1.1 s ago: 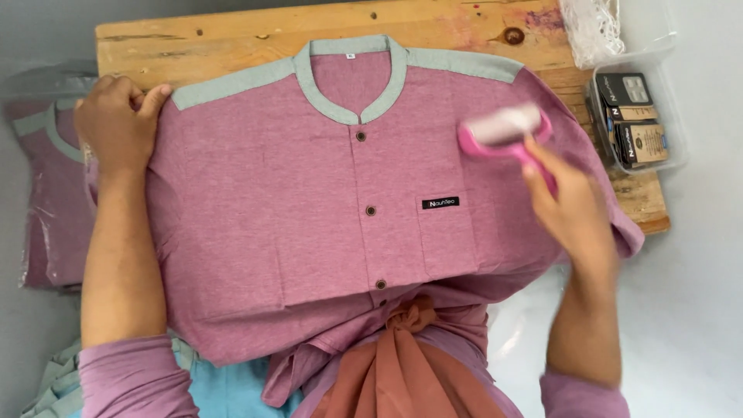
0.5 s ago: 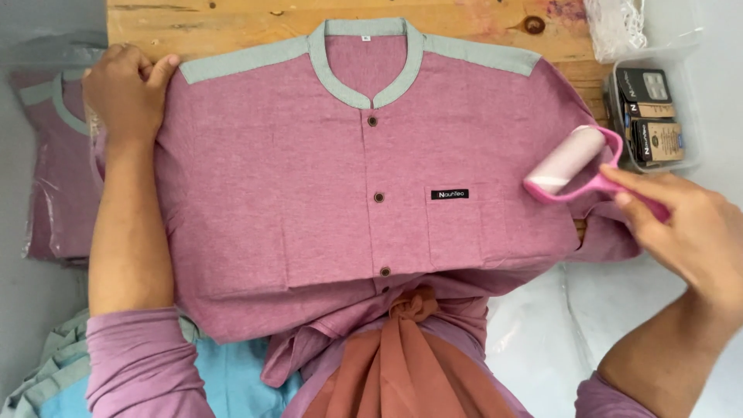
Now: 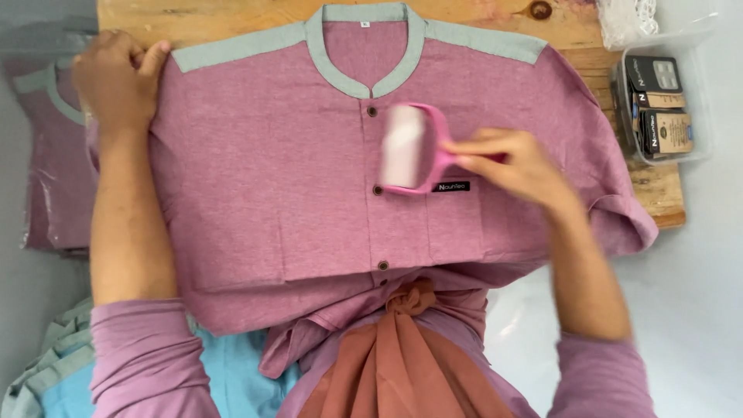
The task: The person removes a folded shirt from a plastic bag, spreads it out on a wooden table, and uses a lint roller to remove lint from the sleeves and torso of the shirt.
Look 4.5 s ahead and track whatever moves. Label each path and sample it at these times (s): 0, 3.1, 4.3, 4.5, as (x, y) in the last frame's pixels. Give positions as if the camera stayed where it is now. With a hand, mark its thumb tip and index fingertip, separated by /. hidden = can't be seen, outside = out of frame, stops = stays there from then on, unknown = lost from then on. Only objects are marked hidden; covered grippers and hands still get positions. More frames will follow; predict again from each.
pink lint roller: (425, 151) (265, 123) (289, 79) (435, 169)
right hand: (465, 167)/(449, 148) (295, 149)/(278, 117) (322, 98)/(302, 69) (472, 201)/(454, 162)

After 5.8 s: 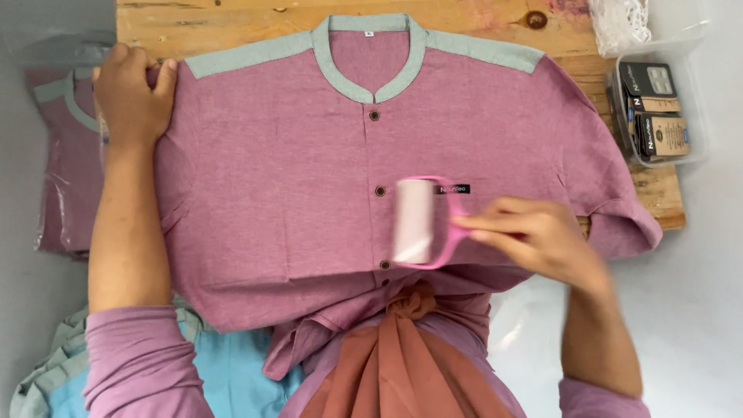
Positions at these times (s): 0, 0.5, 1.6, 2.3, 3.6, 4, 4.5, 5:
pink lint roller: (432, 224) (524, 216) (261, 96) (467, 184) (482, 33) (580, 174) (477, 216) (364, 227)
right hand: (484, 238)/(462, 220) (569, 235)/(547, 210) (288, 115)/(278, 94) (493, 213)/(480, 177) (500, 62)/(498, 34) (610, 201)/(594, 167) (526, 224)/(501, 211) (408, 238)/(379, 224)

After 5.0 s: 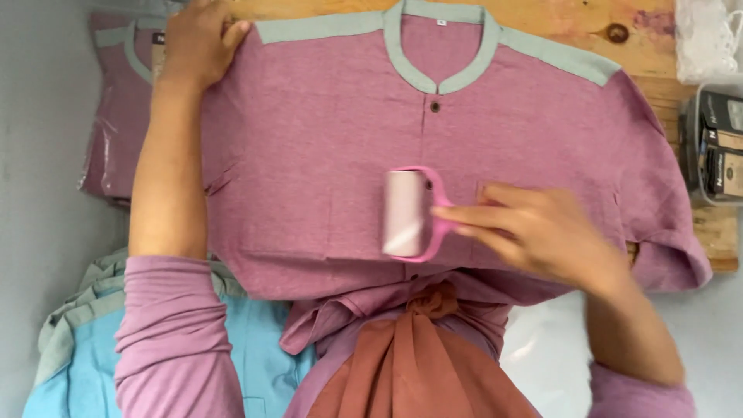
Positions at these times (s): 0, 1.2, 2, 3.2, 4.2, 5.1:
pink lint roller: (420, 215) (304, 21) (539, 50) (576, 112) (610, 228) outside
left hand: (246, 22)/(229, 32) (244, 18)/(225, 31) (241, 18)/(219, 33) (236, 22)/(215, 35) (234, 18)/(215, 33) (191, 27)/(180, 14)
right hand: (464, 233)/(437, 215) (339, 53)/(319, 16) (569, 86)/(564, 58) (609, 152)/(604, 115) (657, 247)/(635, 224) outside

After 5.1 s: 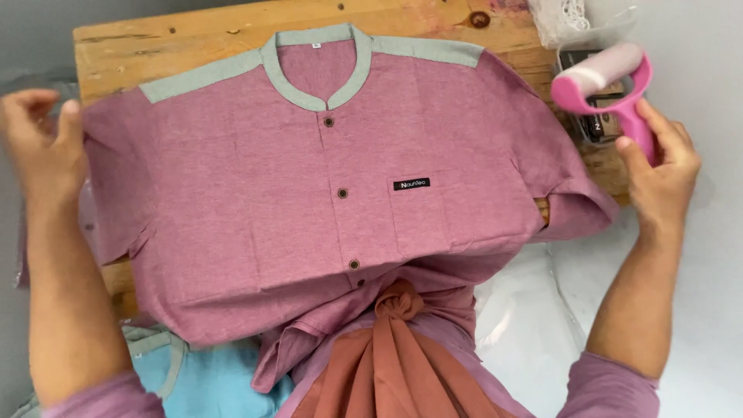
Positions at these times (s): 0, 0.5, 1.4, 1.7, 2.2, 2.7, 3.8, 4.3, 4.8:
pink lint roller: (612, 93) (610, 88) (610, 88) (610, 88) (610, 88) (610, 88) (603, 87) (255, 152) (148, 103)
pink shirt with grey collar: (339, 188) (339, 188) (338, 191) (340, 201) (330, 153) stops
left hand: (67, 107)/(53, 98) (41, 346)/(53, 348) (148, 332)/(144, 328) (40, 295)/(53, 305) (35, 82)/(33, 89) (102, 72)/(92, 74) (76, 71)/(69, 61) outside/(6, 59) (4, 70)/(30, 64)

